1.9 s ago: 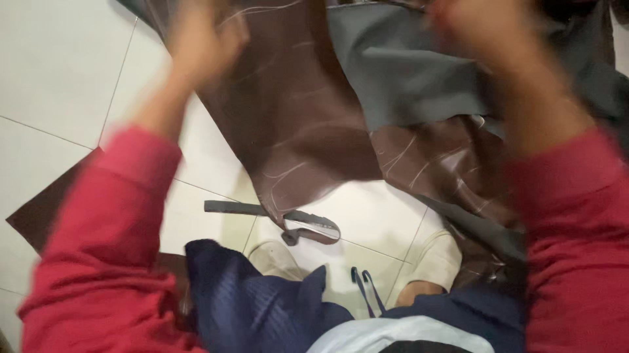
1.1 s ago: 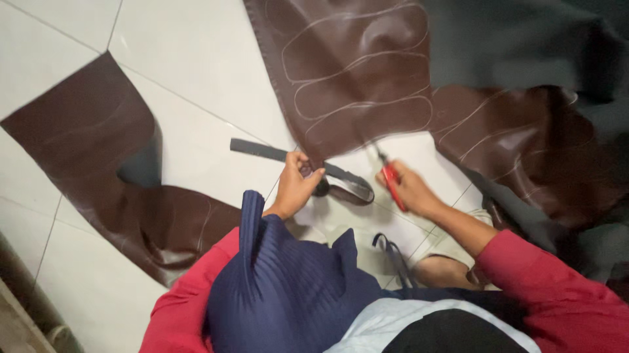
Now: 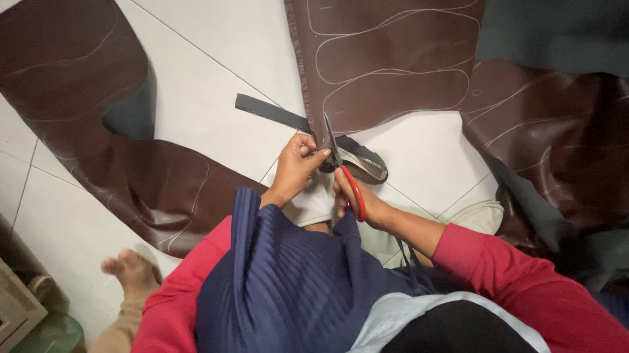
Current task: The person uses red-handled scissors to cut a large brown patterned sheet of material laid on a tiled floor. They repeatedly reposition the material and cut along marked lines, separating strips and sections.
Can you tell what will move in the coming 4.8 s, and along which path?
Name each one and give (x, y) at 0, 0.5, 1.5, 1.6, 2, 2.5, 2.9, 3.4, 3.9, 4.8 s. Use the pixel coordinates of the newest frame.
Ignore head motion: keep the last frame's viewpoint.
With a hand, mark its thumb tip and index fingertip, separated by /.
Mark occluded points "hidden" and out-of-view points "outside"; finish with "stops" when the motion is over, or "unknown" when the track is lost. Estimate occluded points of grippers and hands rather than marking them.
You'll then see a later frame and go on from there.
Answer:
red-handled scissors: (343, 169) (337, 169) (332, 162) (331, 156) (329, 152) (329, 134) (328, 121) (327, 103) (328, 80) (324, 31)
large brown marked sheet: (388, 61) (382, 62) (378, 59) (379, 59) (377, 59) (381, 55) (381, 52) (388, 39) (391, 28) (394, 4)
long narrow brown and grey strip: (352, 152) (345, 150) (345, 147) (346, 147) (346, 146) (312, 149) (311, 154) (311, 155) (311, 161) (306, 164)
left hand: (325, 152)/(315, 148) (320, 151)/(310, 146) (313, 157)/(301, 144) (312, 158)/(302, 146) (312, 159)/(303, 148) (311, 162)/(302, 155) (310, 167)/(301, 159) (313, 168)/(304, 161) (310, 171)/(303, 163) (306, 176)/(305, 172)
right hand: (340, 170)/(340, 194) (331, 175)/(336, 195) (332, 167)/(324, 186) (329, 161)/(323, 182) (327, 152)/(323, 177) (328, 136)/(322, 161) (325, 125)/(323, 150) (324, 107)/(324, 137) (324, 80)/(324, 114) (320, 32)/(318, 71)

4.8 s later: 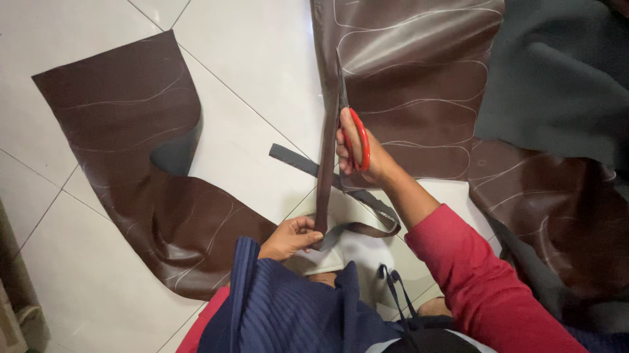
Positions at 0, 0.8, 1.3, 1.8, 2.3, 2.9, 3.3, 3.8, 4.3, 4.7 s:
red-handled scissors: (349, 110) (354, 81) (354, 60) (348, 45) (354, 153) (461, 141) (464, 219) (461, 263) (370, 204) (371, 170)
large brown marked sheet: (411, 90) (420, 84) (419, 77) (418, 75) (413, 84) (413, 84) (413, 112) (432, 148) stops
long narrow brown and grey strip: (322, 226) (319, 238) (312, 241) (305, 250) (249, 183) (182, 61) (188, 96) (255, 111) (257, 120) (258, 139)
left hand: (320, 235)/(319, 231) (317, 242)/(316, 239) (310, 249)/(308, 245) (305, 261)/(301, 260) (180, 165)/(178, 165) (265, 121)/(228, 96) (225, 161)/(226, 156) (290, 169)/(274, 167) (361, 139)/(356, 128) (356, 145)/(358, 159)
right hand: (346, 111)/(341, 142) (349, 75)/(347, 111) (350, 53)/(344, 87) (345, 39)/(341, 82) (348, 164)/(370, 168) (449, 147)/(468, 151) (462, 223)/(472, 223) (448, 270)/(465, 272) (369, 208)/(355, 223) (371, 174)/(357, 188)

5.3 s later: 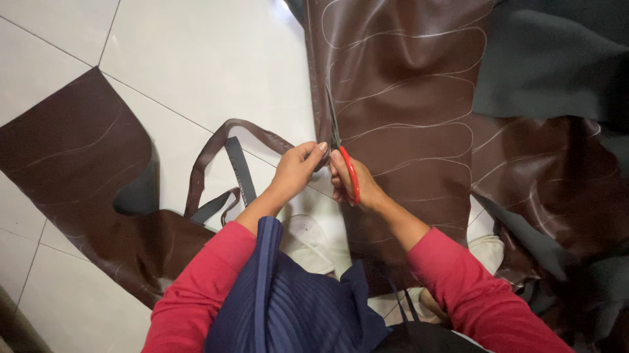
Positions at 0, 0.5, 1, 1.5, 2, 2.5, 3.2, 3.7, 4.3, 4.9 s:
red-handled scissors: (339, 149) (341, 144) (343, 124) (344, 111) (342, 90) (345, 76) (348, 68) (347, 63) (348, 66) (471, 137)
large brown marked sheet: (403, 123) (403, 120) (408, 120) (408, 118) (409, 115) (410, 112) (413, 106) (412, 104) (409, 108) (430, 150)
long narrow brown and grey strip: (208, 152) (208, 153) (209, 157) (211, 158) (212, 153) (216, 150) (222, 146) (223, 144) (227, 144) (197, 58)
left hand: (324, 144)/(321, 165) (324, 148)/(324, 165) (325, 151)/(325, 169) (327, 158)/(327, 174) (328, 163)/(325, 180) (329, 170)/(327, 187) (332, 175)/(325, 191) (332, 180)/(323, 195) (323, 183)/(321, 190) (292, 125)/(279, 104)
right hand: (337, 150)/(336, 173) (335, 147)/(337, 169) (337, 128)/(339, 157) (338, 112)/(337, 142) (336, 90)/(334, 122) (341, 81)/(339, 113) (339, 71)/(342, 108) (341, 65)/(343, 102) (340, 73)/(340, 104) (448, 142)/(480, 136)

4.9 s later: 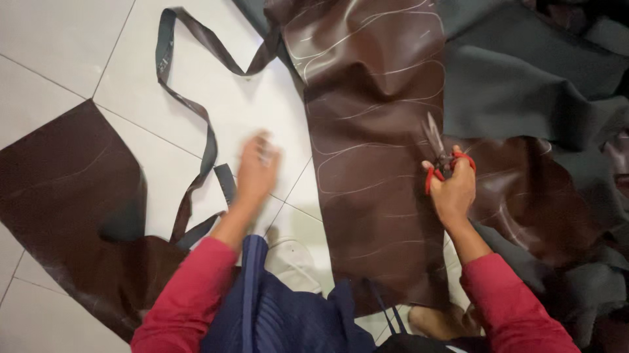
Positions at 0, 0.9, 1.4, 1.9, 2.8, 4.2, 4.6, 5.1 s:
red-handled scissors: (443, 159) (487, 306) (369, 270) (336, 248) (336, 220) (346, 202) (349, 192) (353, 185)
large brown marked sheet: (375, 147) (375, 147) (375, 147) (395, 178) (398, 188) (403, 185) stops
long narrow brown and grey strip: (175, 93) (175, 93) (194, 94) (200, 88) (207, 89) (213, 89) stops
left hand: (277, 152)/(264, 133) (333, 209)/(330, 205) (338, 184)/(331, 180) (325, 186)/(321, 184) (330, 198)/(321, 209) (330, 206)/(332, 213) (329, 207)/(333, 211) (331, 212)/(330, 214)
right hand: (423, 164)/(451, 157) (480, 308)/(488, 304) (361, 271)/(352, 282) (330, 254)/(326, 266) (335, 223)/(329, 242) (341, 202)/(336, 222) (345, 193)/(340, 216) (349, 185)/(342, 208)

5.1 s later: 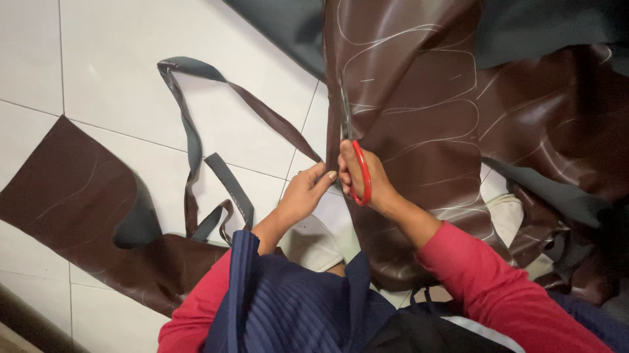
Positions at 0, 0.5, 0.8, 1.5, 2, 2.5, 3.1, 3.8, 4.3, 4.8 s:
red-handled scissors: (352, 141) (354, 126) (361, 110) (366, 97) (375, 101) (399, 157) (487, 101) outside outside outside
large brown marked sheet: (415, 127) (415, 125) (419, 122) (417, 118) (416, 120) (406, 122) (413, 105) (539, 166) (590, 133) (597, 87)
long narrow brown and grey strip: (171, 65) (172, 64) (174, 64) (178, 64) (187, 65) (203, 74) (202, 62) stops
left hand: (334, 175)/(335, 176) (335, 176)/(328, 182) (338, 177)/(324, 184) (342, 185)/(327, 190) (342, 193)/(331, 194) (220, 125)/(231, 124) (311, 53)/(291, 13) (389, 166)/(386, 153) (606, 1)/outside outside/(617, 12)
right hand: (346, 142)/(345, 169) (346, 128)/(346, 154) (355, 110)/(353, 139) (360, 98)/(357, 129) (368, 104)/(370, 136) (379, 145)/(404, 143) (469, 102)/(490, 94) outside outside outside

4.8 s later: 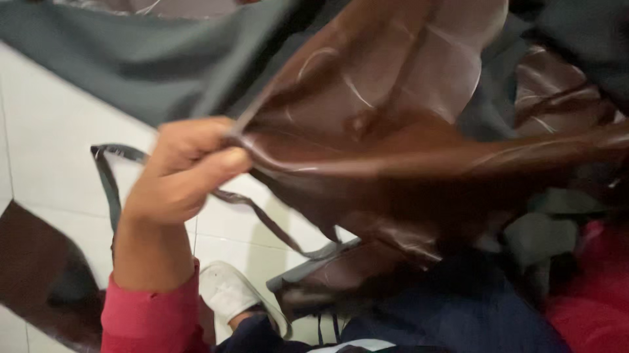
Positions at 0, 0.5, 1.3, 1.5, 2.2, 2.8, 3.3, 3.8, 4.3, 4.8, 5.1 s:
red-handled scissors: (469, 51) (438, 35) (490, 168) (562, 209) (402, 223) (369, 198) (360, 194) (359, 199) (353, 184) (347, 171) (340, 163)
large brown marked sheet: (393, 137) (343, 144) (387, 129) (399, 133) (413, 145) (408, 139) (408, 142) (407, 141) (404, 137) stops
long narrow brown and grey strip: (106, 151) (106, 151) (106, 151) (106, 151) (113, 146) (118, 146) (117, 147) (118, 147) (121, 146) (129, 148) (129, 147)
left hand: (237, 116)/(246, 117) (213, 50)/(209, 39) (383, 240)/(382, 230) (424, 285)/(416, 269) (350, 181)/(337, 183) (344, 193)/(349, 200) (345, 198)/(354, 202) (346, 201)/(354, 202) (348, 204)/(355, 208) (351, 210)/(358, 214) (354, 212)/(355, 224)
right hand: (546, 120)/(582, 104) (400, 85)/(422, 67) (478, 183)/(497, 166) (551, 227)/(581, 226) (397, 229)/(392, 239) (369, 204)/(372, 220) (360, 200)/(368, 220) (356, 204)/(368, 224) (350, 190)/(362, 208) (343, 179)/(356, 198) (336, 171)/(349, 188)

